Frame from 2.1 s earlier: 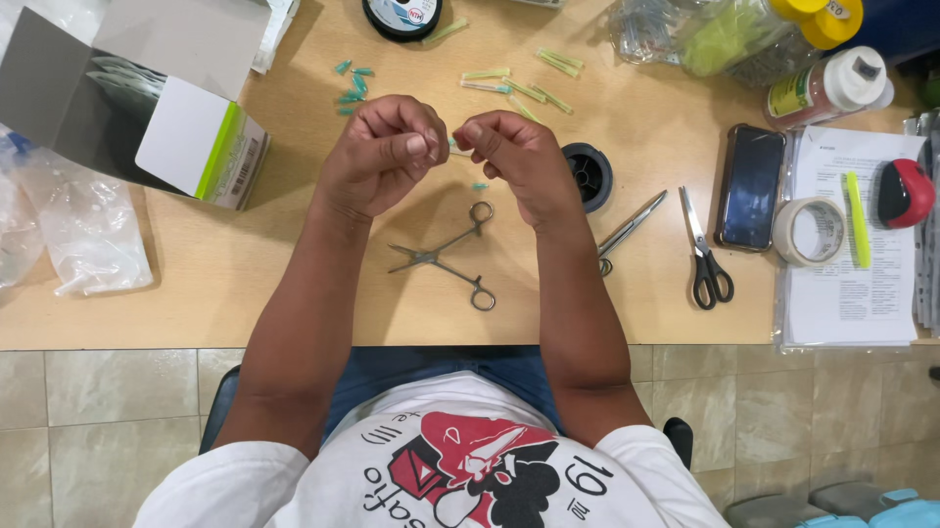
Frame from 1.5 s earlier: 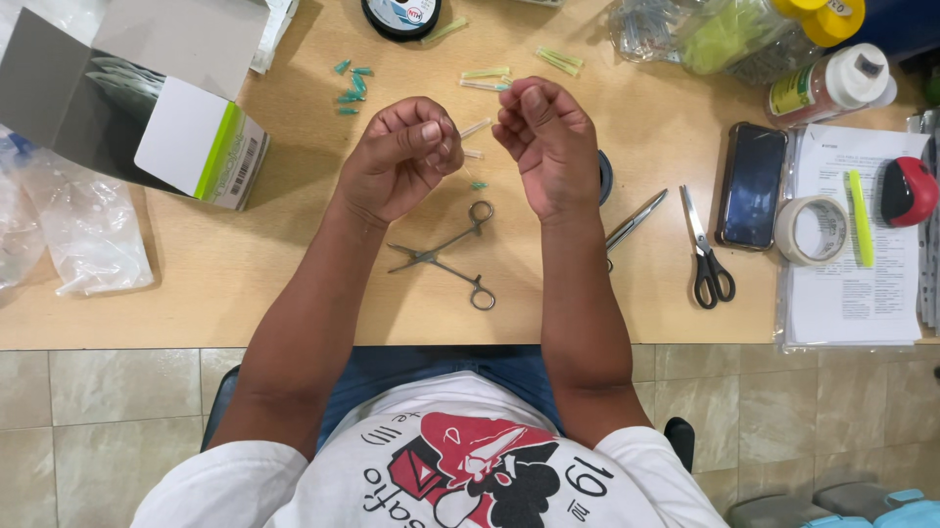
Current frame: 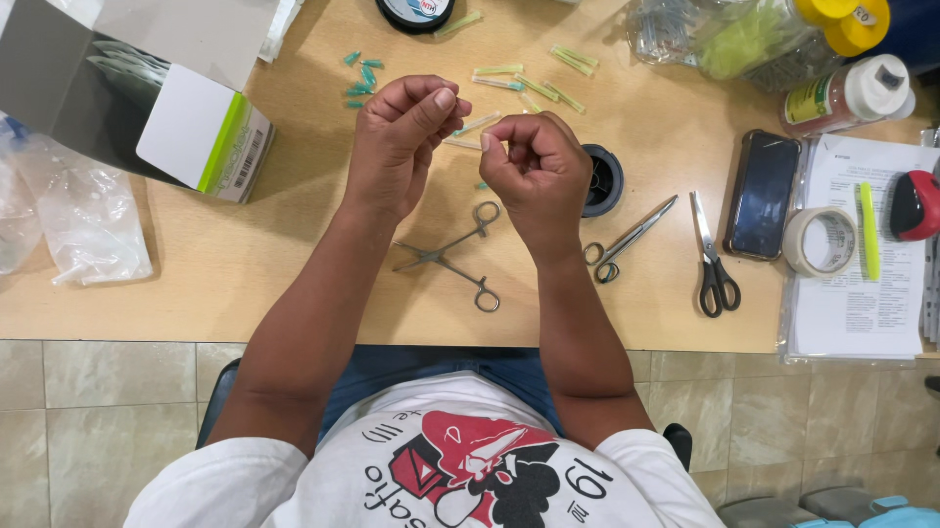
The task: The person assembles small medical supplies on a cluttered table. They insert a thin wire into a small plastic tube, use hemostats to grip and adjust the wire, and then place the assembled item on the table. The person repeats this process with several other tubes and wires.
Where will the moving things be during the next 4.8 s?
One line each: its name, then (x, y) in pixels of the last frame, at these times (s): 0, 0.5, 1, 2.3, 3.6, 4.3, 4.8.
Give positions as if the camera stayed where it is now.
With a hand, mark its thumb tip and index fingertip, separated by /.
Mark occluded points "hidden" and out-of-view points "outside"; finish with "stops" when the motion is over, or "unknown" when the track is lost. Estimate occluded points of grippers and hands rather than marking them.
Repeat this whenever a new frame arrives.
thin metal needle tube: (458, 104) (461, 106) (463, 108) (466, 107) (471, 112) (470, 110) (434, 77)
left hand: (451, 96)/(450, 91) (455, 102)/(450, 99) (458, 106)/(455, 101) (460, 104)/(457, 102) (463, 106)/(463, 106) (464, 107)/(462, 107) (440, 86)/(436, 91)

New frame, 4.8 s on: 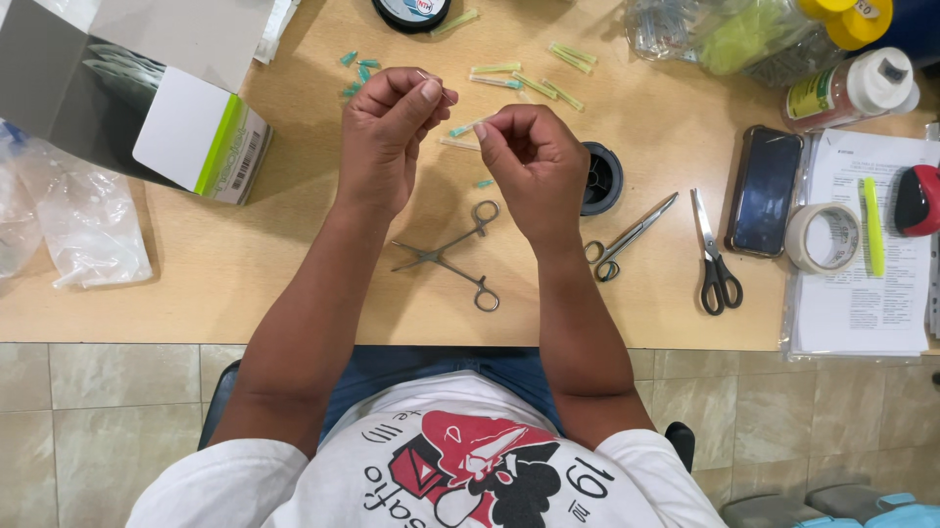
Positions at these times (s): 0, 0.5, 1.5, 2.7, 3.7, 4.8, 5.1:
thin metal needle tube: (429, 78) (426, 76) (450, 92) (495, 153) (499, 181) (498, 172) (497, 161)
fine thread-like wire: (470, 117) (465, 117) (466, 118) (501, 146) (596, 127) (594, 124) (520, 133)
left hand: (435, 86)/(431, 92) (434, 84)/(429, 88) (456, 102)/(451, 103) (500, 170)/(497, 156) (501, 187)/(499, 181) (496, 176)/(495, 172) (494, 166)/(491, 165)
right hand: (481, 125)/(488, 130) (473, 125)/(477, 126) (473, 126)/(480, 131) (491, 143)/(501, 135) (687, 78)/(684, 87) (676, 76)/(672, 85) (549, 113)/(538, 111)

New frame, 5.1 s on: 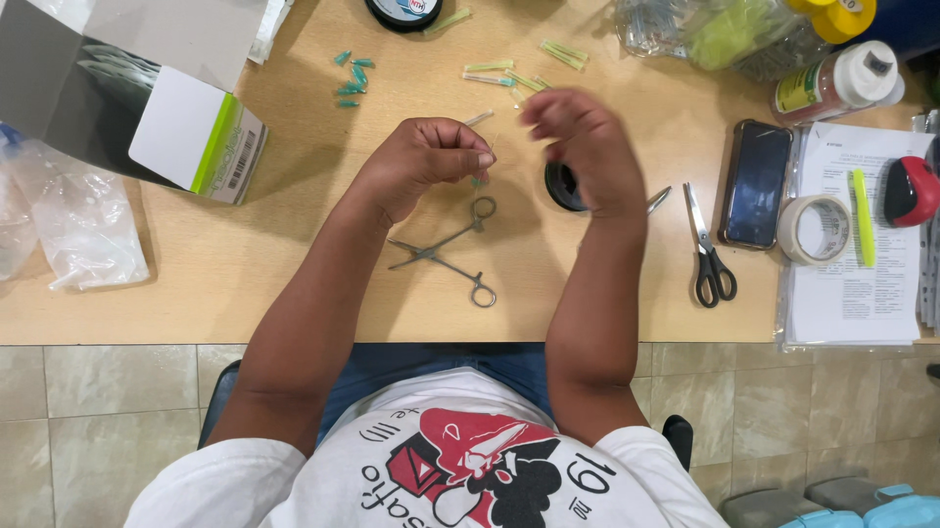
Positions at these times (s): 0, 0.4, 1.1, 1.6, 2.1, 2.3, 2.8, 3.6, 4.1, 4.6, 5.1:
fine thread-like wire: (514, 129) (517, 119) (495, 139) (520, 114) (494, 141) (494, 139) (498, 137) (495, 129) (494, 136) stops
right hand: (543, 109)/(532, 107) (530, 102)/(530, 109) (501, 125)/(501, 130) (541, 91)/(540, 99) (500, 129)/(498, 130) (501, 126)/(499, 129) (507, 119)/(508, 127) (511, 119)/(493, 118) (499, 130)/(495, 132) stops

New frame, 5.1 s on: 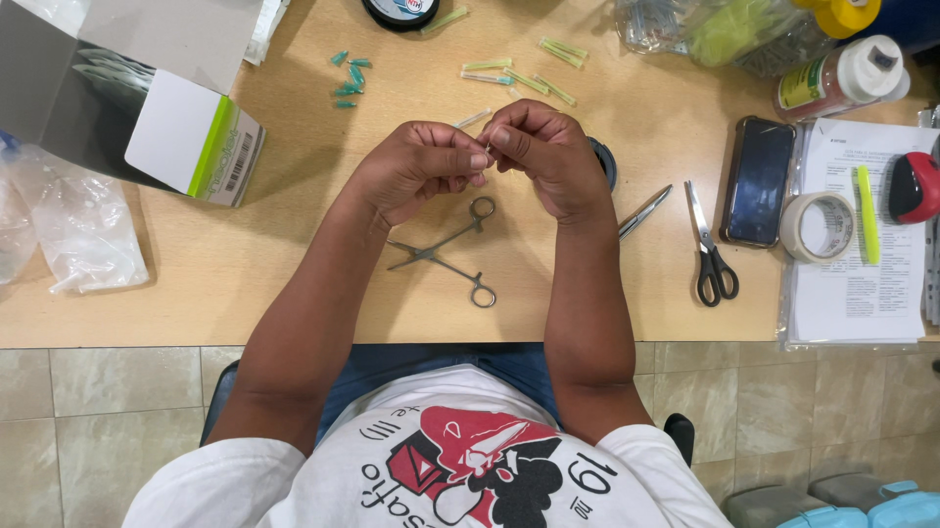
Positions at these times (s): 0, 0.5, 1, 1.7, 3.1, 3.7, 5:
steel hemostat forceps: (436, 254) (436, 254) (436, 254) (436, 254) (444, 270) (490, 157) (498, 161)
thin metal needle tube: (486, 150) (487, 150) (487, 149) (462, 118) (464, 115) (477, 124) (481, 133)
left hand: (483, 164)/(483, 157) (485, 164)/(483, 158) (485, 162)/(484, 158) (457, 114)/(458, 115) (459, 113)/(460, 112) (476, 123)/(479, 119) (478, 147)/(486, 137)
right hand: (492, 131)/(492, 129) (492, 128)/(491, 128) (495, 124)/(492, 124) (473, 295)/(457, 260) (495, 291)/(485, 276) (513, 211)/(468, 214) (544, 205)/(494, 225)

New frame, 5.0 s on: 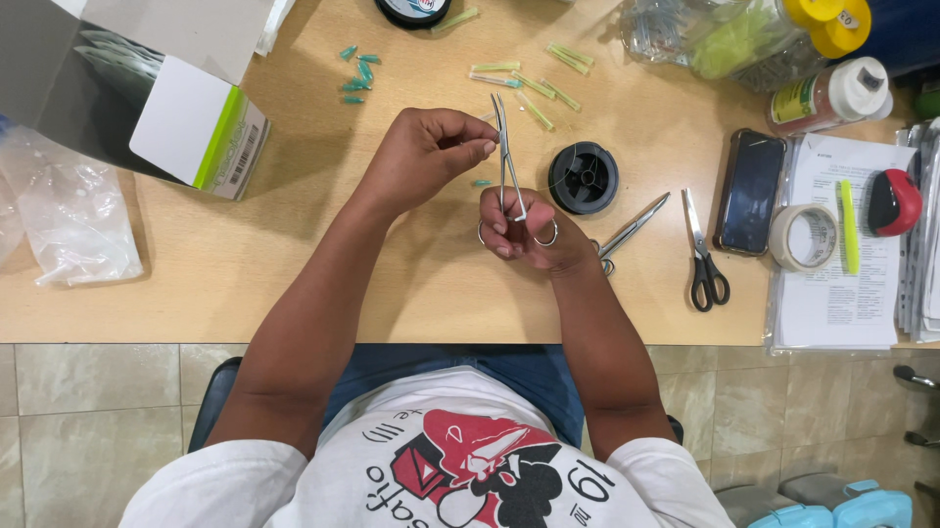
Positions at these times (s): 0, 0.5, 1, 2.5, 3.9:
right hand: (555, 210)/(500, 227) (561, 218)/(500, 232) (557, 219)/(502, 235) (552, 210)/(480, 229) (552, 198)/(492, 232)

